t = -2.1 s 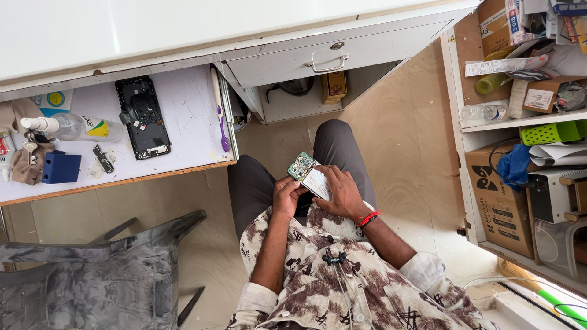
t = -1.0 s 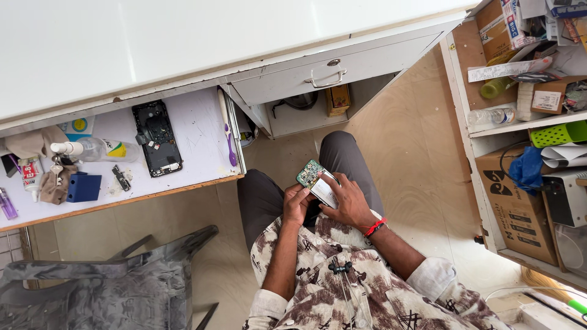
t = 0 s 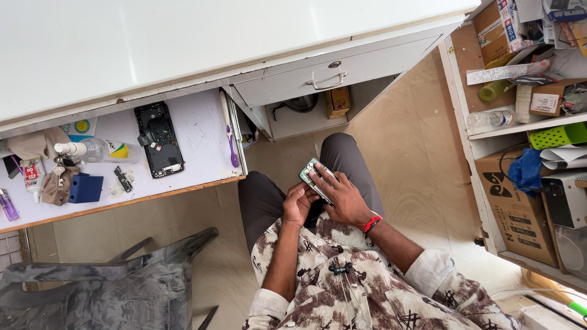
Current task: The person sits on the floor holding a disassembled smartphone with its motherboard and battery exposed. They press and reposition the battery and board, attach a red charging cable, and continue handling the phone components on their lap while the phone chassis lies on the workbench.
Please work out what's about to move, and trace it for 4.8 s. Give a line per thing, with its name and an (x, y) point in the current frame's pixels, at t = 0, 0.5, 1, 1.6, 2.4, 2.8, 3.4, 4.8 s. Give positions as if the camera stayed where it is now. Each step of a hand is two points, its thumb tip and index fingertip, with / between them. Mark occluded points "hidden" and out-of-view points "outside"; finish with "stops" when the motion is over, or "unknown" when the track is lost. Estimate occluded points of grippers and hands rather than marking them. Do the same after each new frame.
disassembled smartphone with exposed board and battery: (320, 182) (362, 181) (371, 199) (367, 195) (342, 205) (347, 211) (347, 209) (338, 211)
left hand: (303, 184)/(316, 172) (300, 182)/(310, 171) (302, 182)/(312, 171) (305, 182)/(316, 171) (334, 191)/(336, 192) (336, 190)/(339, 190) (337, 187)/(340, 186) (331, 196)/(339, 186)
right hand: (331, 205)/(312, 172) (382, 200)/(346, 171) (392, 223)/(358, 187) (380, 217)/(353, 185) (340, 224)/(354, 180) (344, 192)/(341, 183) (340, 188)/(341, 184) (330, 192)/(333, 178)

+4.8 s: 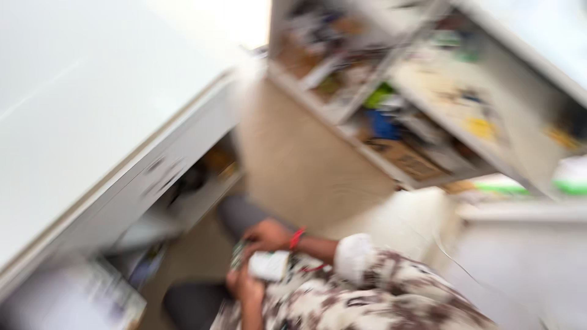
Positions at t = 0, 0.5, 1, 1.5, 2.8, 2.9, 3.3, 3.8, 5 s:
disassembled smartphone with exposed board and battery: (261, 264) (260, 260) (260, 246) stops
left hand: (250, 254)/(251, 240) (251, 231)/(251, 222) (242, 227)/(244, 219) (240, 225)/(241, 216) (237, 230)/(241, 225) stops
right hand: (239, 257)/(236, 241) (241, 248)/(241, 240) (236, 228)/(238, 223) (230, 226)/(226, 223) (233, 230)/(232, 231) stops

